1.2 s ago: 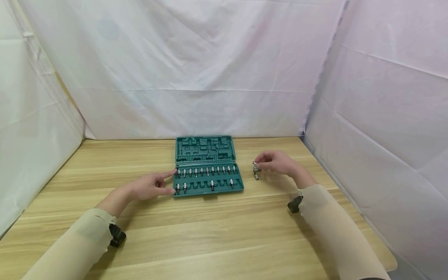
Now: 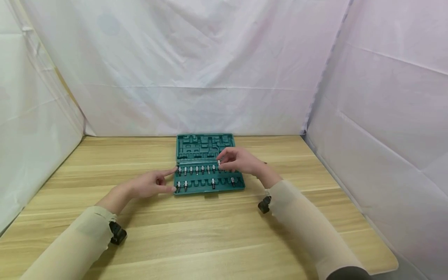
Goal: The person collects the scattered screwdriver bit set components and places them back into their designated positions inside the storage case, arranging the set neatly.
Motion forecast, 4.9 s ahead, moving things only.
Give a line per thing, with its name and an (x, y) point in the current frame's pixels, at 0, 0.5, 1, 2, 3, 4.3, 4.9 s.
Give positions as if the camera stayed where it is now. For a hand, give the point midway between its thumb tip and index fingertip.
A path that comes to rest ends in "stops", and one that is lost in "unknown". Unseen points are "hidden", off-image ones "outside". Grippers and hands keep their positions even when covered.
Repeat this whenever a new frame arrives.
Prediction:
silver screwdriver bit socket: (219, 163) (203, 170) (195, 178) (192, 184) stops
right hand: (218, 164) (202, 171) (193, 179) (191, 185) (187, 181) stops

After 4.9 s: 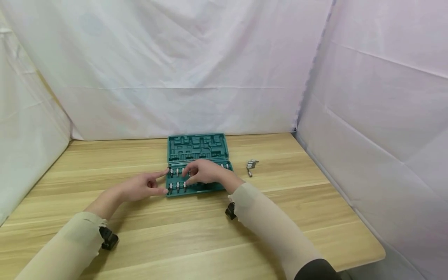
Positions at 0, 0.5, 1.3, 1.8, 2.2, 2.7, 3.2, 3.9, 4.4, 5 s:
silver screwdriver bit socket: (250, 173) (250, 173) (250, 173) (250, 173) (250, 173) (250, 175) (245, 169) (235, 166) (222, 166) (203, 173)
right hand: (183, 181) (206, 174) (243, 172) (257, 174) (253, 173) (252, 178) (247, 170) (234, 168) (222, 168) (202, 174)

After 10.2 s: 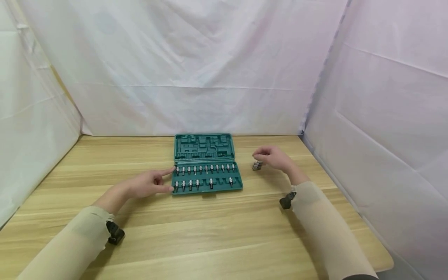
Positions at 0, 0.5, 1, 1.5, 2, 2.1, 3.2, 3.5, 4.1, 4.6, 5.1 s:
silver screwdriver bit socket: (260, 162) (260, 162) (261, 162) (267, 163) (263, 154) (259, 154) (223, 166) (213, 172) (205, 180) (204, 183) (204, 184)
right hand: (254, 157) (260, 158) (263, 162) (269, 163) (263, 155) (261, 154) (223, 168) (212, 173) (204, 180) stops

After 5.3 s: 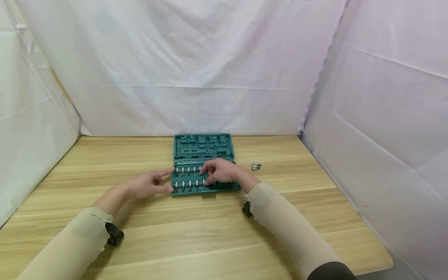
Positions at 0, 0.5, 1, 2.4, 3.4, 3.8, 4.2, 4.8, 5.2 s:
silver screwdriver bit socket: (256, 165) (256, 165) (256, 165) (257, 164) (259, 160) (257, 157) (247, 159) (234, 166) (225, 171)
right hand: (202, 180) (202, 181) (212, 173) (260, 163) (260, 161) (257, 157) (247, 160) (233, 167) (224, 172)

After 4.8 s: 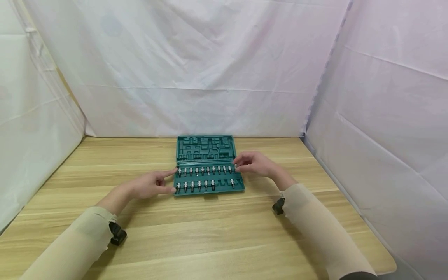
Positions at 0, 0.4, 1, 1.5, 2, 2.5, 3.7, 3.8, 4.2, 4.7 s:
silver screwdriver bit socket: (236, 167) (227, 172) (221, 180) (220, 183) stops
right hand: (235, 168) (226, 173) (220, 181) (218, 180) (217, 180) (217, 180) (252, 164) (255, 166) (260, 171) (261, 175)

